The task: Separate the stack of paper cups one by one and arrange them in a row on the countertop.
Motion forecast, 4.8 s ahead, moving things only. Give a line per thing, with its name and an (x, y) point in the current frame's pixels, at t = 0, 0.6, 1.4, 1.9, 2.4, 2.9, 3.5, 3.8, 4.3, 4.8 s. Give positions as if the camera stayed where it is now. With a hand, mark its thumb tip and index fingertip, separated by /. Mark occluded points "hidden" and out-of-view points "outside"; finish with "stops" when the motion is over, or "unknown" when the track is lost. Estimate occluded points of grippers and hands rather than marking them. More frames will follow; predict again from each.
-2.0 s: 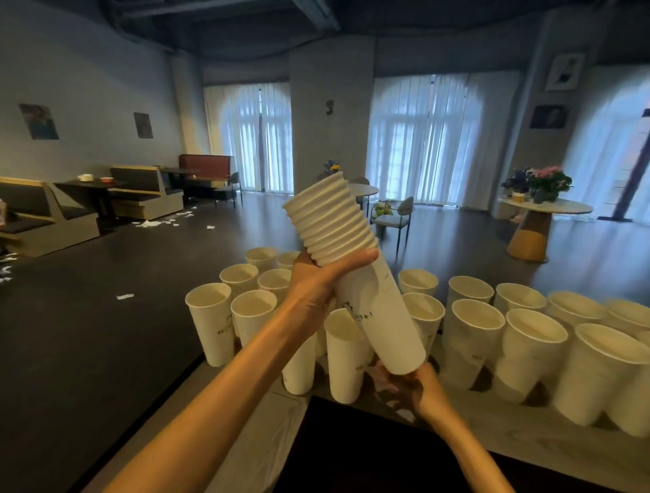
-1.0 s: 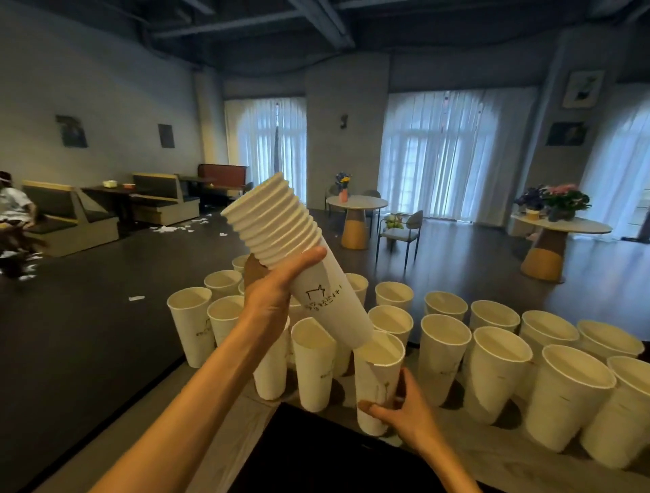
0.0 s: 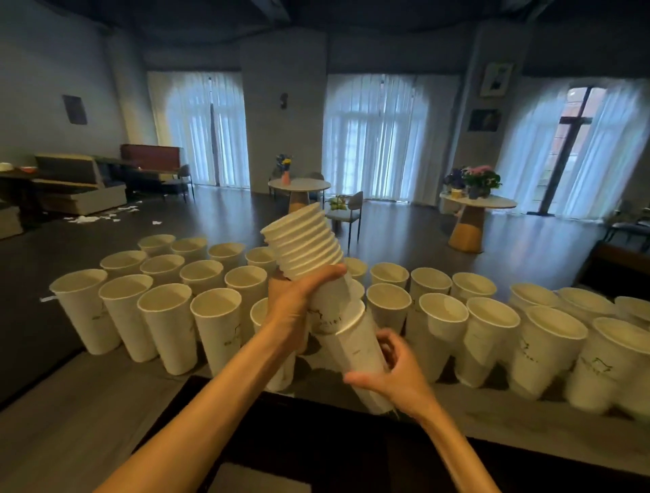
stack of white paper cups: (313, 266) (276, 269) (411, 342) (370, 267) (442, 310) (498, 359) (412, 273) (465, 298) (543, 364) (497, 283)
white paper cup with cat logo: (364, 361) (334, 353) stops
white paper cup: hidden hidden hidden (396, 370) (388, 359) stops
left hand: (351, 276)/(324, 256) (292, 247)/(270, 229) (435, 308)/(392, 273) (401, 248)/(354, 224) (466, 281)/(436, 255) (527, 325)/(488, 291) (422, 255)/(385, 229) (479, 276)/(445, 247) (575, 334)/(546, 300) (521, 255)/(472, 226)
right hand: (346, 376)/(362, 338) (317, 373)/(338, 331) (449, 360)/(393, 351) (386, 389)/(399, 344) (443, 392)/(433, 379) (533, 391)/(476, 371) (424, 390)/(451, 352) (443, 414)/(454, 362) (547, 412)/(522, 369) (489, 413)/(514, 377)

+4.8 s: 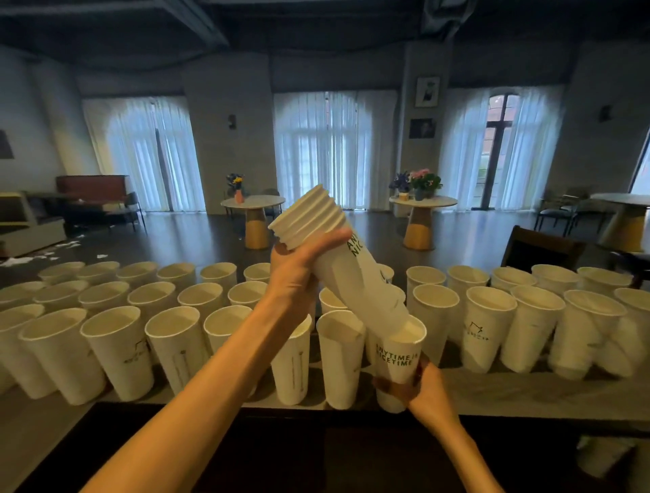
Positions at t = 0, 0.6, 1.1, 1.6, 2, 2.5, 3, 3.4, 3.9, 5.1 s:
stack of white paper cups: (340, 262) (387, 340) (382, 344) (347, 277) (402, 278) (500, 274) (569, 322) (536, 262) (540, 257) (614, 270)
white paper cup with green lettering: hidden hidden (404, 413) (461, 397) (460, 363) (462, 353) stops
white paper cup with green lettering: hidden hidden hidden hidden hidden hidden hidden (585, 338) (549, 362) (550, 349)
left hand: (346, 235)/(321, 216) (385, 295)/(393, 270) (401, 322)/(396, 289) (342, 244)/(339, 226) (412, 245)/(382, 230) (513, 234)/(475, 216) (593, 276)/(532, 254) (585, 250)/(510, 224) (570, 214)/(502, 202) outside/(569, 214)
right hand: (371, 385)/(397, 350) (437, 357)/(442, 347) (380, 415)/(405, 379) (428, 407)/(476, 379) (436, 372)/(460, 341) (476, 379)/(486, 355) (607, 304)/(525, 324) (543, 347)/(545, 305) (510, 372)/(513, 333) (565, 376)/(577, 338)

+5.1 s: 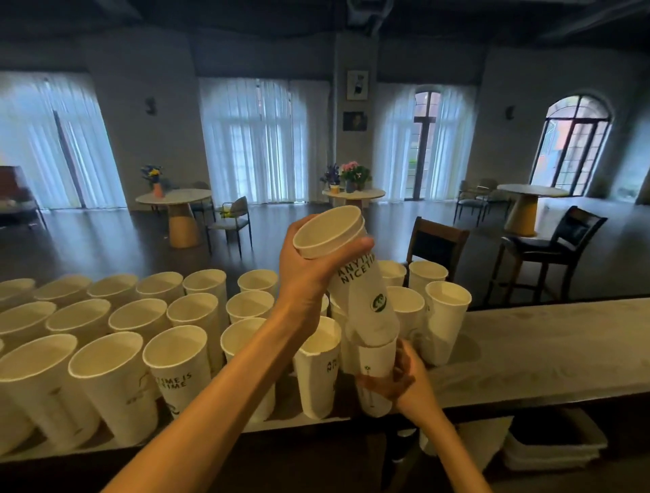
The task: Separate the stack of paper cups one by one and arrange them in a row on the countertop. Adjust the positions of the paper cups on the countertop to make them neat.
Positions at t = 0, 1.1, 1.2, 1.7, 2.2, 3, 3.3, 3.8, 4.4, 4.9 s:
white paper cup: (376, 374) (365, 355) (365, 355) (365, 355) (365, 355) (365, 355) (365, 355) (365, 355) (365, 355) hidden
white paper cup with green lettering: hidden (457, 354) (445, 356) (422, 364) (423, 366) (423, 366) (423, 366) (423, 366) hidden hidden
white paper cup with cat logo: hidden (454, 299) (449, 296) (439, 263) (531, 305) (474, 351) (471, 352) (459, 354) hidden hidden
left hand: (367, 245)/(328, 217) (481, 293)/(446, 274) (474, 279)/(428, 253) (458, 230)/(413, 207) (558, 314)/(503, 250) (460, 304)/(430, 274) (447, 309)/(422, 278) (417, 343)/(407, 323) (10, 429)/outside outside
right hand: (351, 381)/(374, 338) (445, 365)/(455, 334) (427, 374)/(448, 333) (407, 392)/(426, 353) (484, 350)/(507, 311) (448, 397)/(464, 377) (450, 406)/(476, 378) (454, 421)/(471, 412) (15, 472)/(10, 456) outside

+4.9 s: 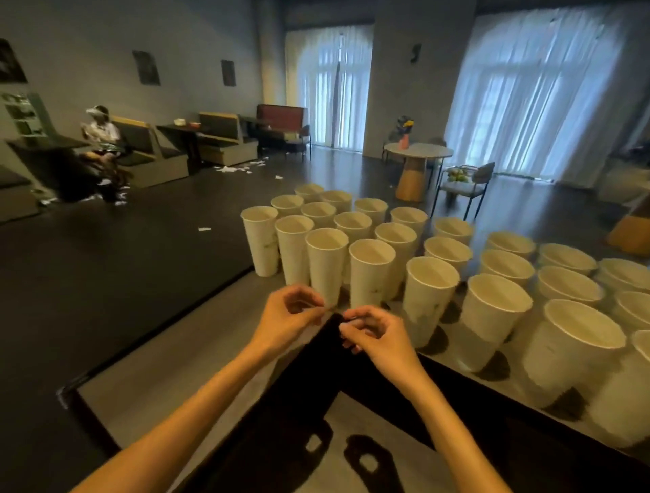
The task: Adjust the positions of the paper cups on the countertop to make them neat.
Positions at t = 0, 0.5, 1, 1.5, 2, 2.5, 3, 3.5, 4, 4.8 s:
left hand: (322, 313)/(321, 308) (265, 281)/(249, 266) (273, 270)/(256, 260) (271, 273)/(255, 265) (268, 278)/(250, 262) (289, 311)/(286, 297) (345, 301)/(324, 283) (343, 293)/(326, 284) (338, 303)/(325, 290) (427, 352)/(388, 322)
right hand: (342, 327)/(343, 319) (273, 290)/(304, 283) (275, 275)/(292, 276) (278, 280)/(291, 279) (273, 288)/(289, 283) (301, 309)/(299, 313) (353, 316)/(390, 318) (347, 308)/(367, 309) (343, 311)/(367, 316) (440, 360)/(498, 373)

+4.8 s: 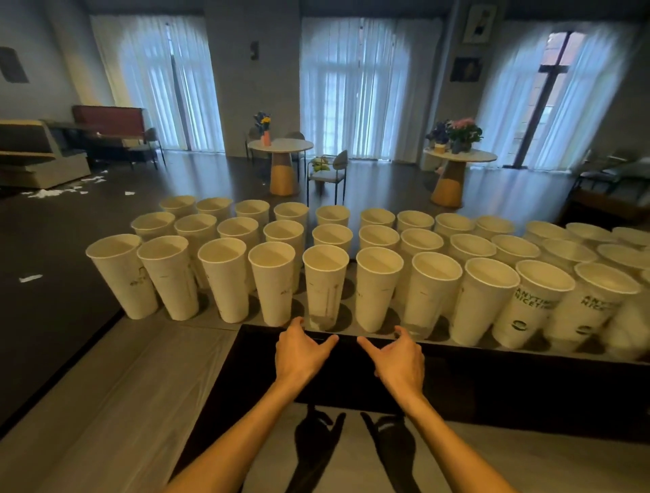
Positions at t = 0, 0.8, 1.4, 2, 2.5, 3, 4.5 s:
left hand: (342, 332)/(300, 316) (336, 327)/(311, 312) (398, 356)/(386, 347) (442, 338)/(410, 319) (435, 340)/(407, 319) (432, 342)/(404, 327) (534, 344)/(491, 327)
right hand: (353, 334)/(396, 327) (351, 330)/(375, 320) (431, 362)/(444, 362) (457, 337)/(479, 332) (456, 338)/(473, 335) (462, 344)/(487, 330) (559, 353)/(573, 339)

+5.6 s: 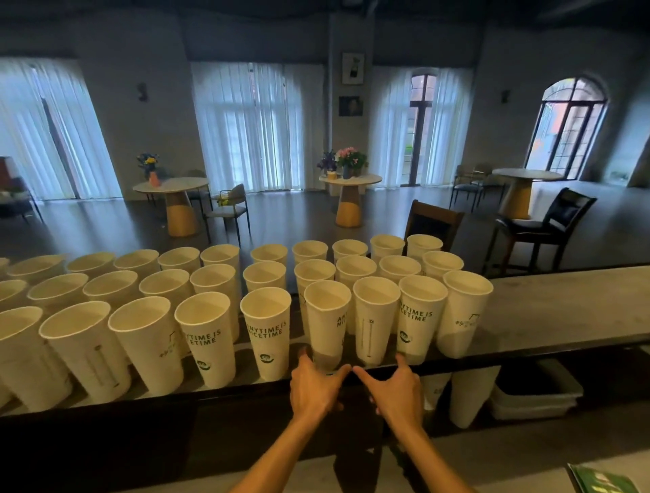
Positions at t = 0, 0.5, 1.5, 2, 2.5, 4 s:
white paper cup with green lettering: (417, 318) (417, 318) (417, 318) (414, 318) (413, 319) (442, 309)
white paper cup with cat logo: (461, 313) (461, 313) (461, 313) (463, 310) (469, 310) (485, 306)
left hand: (348, 368)/(307, 343) (341, 368)/(317, 349) (432, 373)/(388, 347) (444, 364)/(406, 345) (434, 361)/(402, 343) (443, 326)/(436, 312)
right hand: (357, 367)/(397, 352) (357, 363)/(379, 349) (452, 364)/(487, 354) (446, 358)/(468, 324) (451, 357)/(462, 325) (498, 319)/(493, 306)

